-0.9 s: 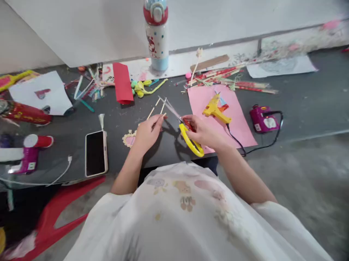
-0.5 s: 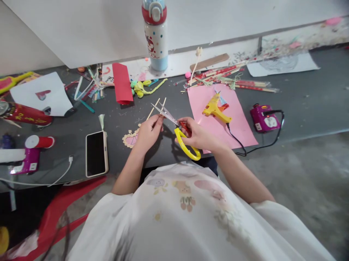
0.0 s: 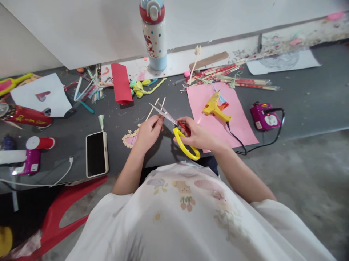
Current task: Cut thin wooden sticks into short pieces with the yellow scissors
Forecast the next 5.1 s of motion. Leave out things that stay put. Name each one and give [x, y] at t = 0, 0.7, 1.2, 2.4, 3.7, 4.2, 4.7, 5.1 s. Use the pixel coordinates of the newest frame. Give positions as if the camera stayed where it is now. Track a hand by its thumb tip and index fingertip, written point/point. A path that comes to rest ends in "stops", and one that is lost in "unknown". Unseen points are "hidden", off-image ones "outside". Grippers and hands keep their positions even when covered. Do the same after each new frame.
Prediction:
yellow and red handled scissors: [178, 128] [178, 127] [177, 127] [176, 129] [174, 111] [176, 119] [178, 114] [183, 130]
long thin wooden stick: [161, 117] [162, 117] [161, 115] [160, 118] [145, 113] [147, 114] [147, 114] [169, 116]
left hand: [163, 118]/[162, 128] [163, 118]/[162, 129] [163, 117]/[161, 127] [162, 118]/[158, 127] [207, 135]/[203, 135] [203, 138]/[202, 135] [188, 129]/[192, 126] [167, 121]/[169, 117]
right hand: [175, 139]/[176, 123] [175, 139]/[176, 123] [175, 134]/[175, 124] [174, 138]/[177, 122] [185, 121]/[178, 125] [188, 127]/[182, 127] [176, 127]/[178, 122] [180, 140]/[182, 125]

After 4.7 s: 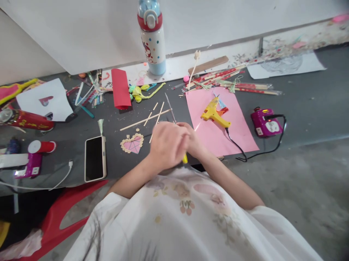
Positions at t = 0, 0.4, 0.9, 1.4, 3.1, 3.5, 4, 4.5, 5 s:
yellow and red handled scissors: [175, 120] [180, 136] [187, 136] [185, 137] [175, 128] [178, 133] stops
long thin wooden stick: [145, 120] [165, 123] [168, 126] [167, 125] hidden [161, 121] [163, 126] [164, 125] [167, 119]
left hand: [183, 137]/[187, 134] [164, 127]/[166, 124] [166, 129]/[168, 129] [166, 128]/[166, 132] [193, 148]/[183, 160] [160, 124]/[159, 121] [160, 130]/[166, 126] [163, 129]/[165, 134] [164, 124]/[167, 122]
right hand: [173, 133]/[176, 127] [177, 146]/[179, 131] [182, 151]/[184, 130] [180, 150]/[182, 133] unknown

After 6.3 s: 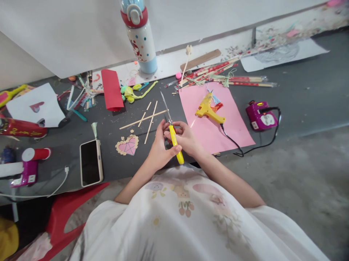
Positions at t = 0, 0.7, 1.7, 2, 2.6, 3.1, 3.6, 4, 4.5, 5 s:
yellow and red handled scissors: [171, 127] [173, 128] [174, 130] [174, 134] [175, 137] [175, 137] [175, 134] [173, 131] [173, 133] [171, 133]
long thin wooden stick: [143, 120] [144, 119] [148, 124] [158, 124] [158, 129] [158, 130] [159, 123] [143, 124] [140, 127] [138, 128]
left hand: [177, 146]/[167, 121] [182, 147]/[171, 121] [160, 131]/[155, 118] [159, 126]/[161, 122] [158, 130]/[160, 137] [160, 130]/[160, 139] [161, 128]/[161, 129] [175, 156]/[175, 126] [179, 165]/[174, 125] [178, 164]/[172, 125]
right hand: [164, 135]/[170, 126] [167, 137]/[172, 126] [168, 139]/[173, 127] [171, 145]/[174, 130] [170, 152]/[174, 130] [170, 150]/[174, 132] [168, 145]/[174, 131] [166, 139]/[173, 125] [164, 144]/[171, 127] [164, 144]/[170, 128]

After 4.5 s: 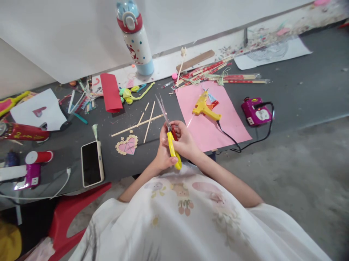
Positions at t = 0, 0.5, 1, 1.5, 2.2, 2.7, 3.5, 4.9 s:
yellow and red handled scissors: [170, 130] [169, 131] [172, 128] [172, 134] [172, 136] [171, 136] [172, 127] [171, 121]
long thin wooden stick: [138, 125] [137, 127] [142, 127] [155, 127] [156, 128] [156, 127] [137, 120] [137, 114]
left hand: [176, 160]/[171, 123] [175, 159]/[170, 123] [170, 149]/[166, 123] [156, 130]/[159, 126] [155, 132]/[157, 135] [154, 132]/[157, 134] [177, 155]/[169, 119] [180, 147]/[172, 117]
right hand: [162, 141]/[169, 125] [162, 142]/[168, 127] [166, 138]/[171, 123] [166, 147]/[171, 129] [165, 153]/[169, 130] [165, 149]/[169, 133] [161, 136]/[169, 122] [162, 134]/[170, 120]

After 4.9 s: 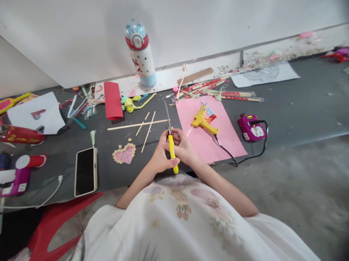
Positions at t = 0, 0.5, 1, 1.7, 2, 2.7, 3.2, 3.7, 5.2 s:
yellow and red handled scissors: [170, 133] [170, 142] [168, 147] [170, 147] [171, 146] [172, 138] [173, 138] [169, 146] [167, 139]
long thin wooden stick: [137, 125] [150, 136] [152, 140] [149, 144] [152, 140] [150, 132] [148, 134] [155, 137] [139, 137]
left hand: [179, 161]/[171, 129] [150, 145]/[153, 140] [149, 145]/[156, 141] [152, 143]/[153, 150] [154, 140]/[156, 142] [170, 157]/[164, 165] [167, 155]/[162, 163] [155, 141]/[158, 137] [161, 152]/[161, 151]
right hand: [161, 146]/[169, 132] [165, 153]/[169, 137] [164, 160]/[167, 141] [163, 166]/[168, 139] [165, 159]/[169, 138] [167, 148]/[174, 131] [169, 147]/[176, 132] [166, 159]/[169, 140] [164, 148]/[166, 136]

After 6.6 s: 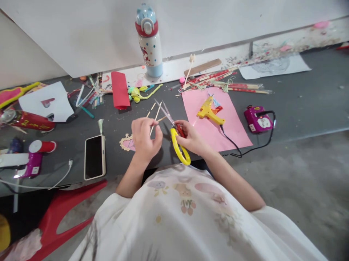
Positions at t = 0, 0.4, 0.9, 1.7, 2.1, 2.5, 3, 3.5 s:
long thin wooden stick: [156, 121] [160, 127] [160, 128] [161, 124] [152, 129] [153, 129] [162, 125] [160, 128]
left hand: [159, 128]/[159, 128] [160, 130]/[163, 127] [161, 130]/[162, 135] [162, 128]/[164, 125] [178, 153]/[182, 152] [178, 153]/[181, 151] [162, 128]/[164, 124] [160, 129]/[163, 131]
right hand: [172, 137]/[173, 125] [173, 144]/[173, 128] [174, 146]/[175, 127] [172, 144]/[176, 126] [174, 140]/[177, 124] [174, 140]/[177, 125] [172, 146]/[175, 126] [171, 150]/[174, 127]

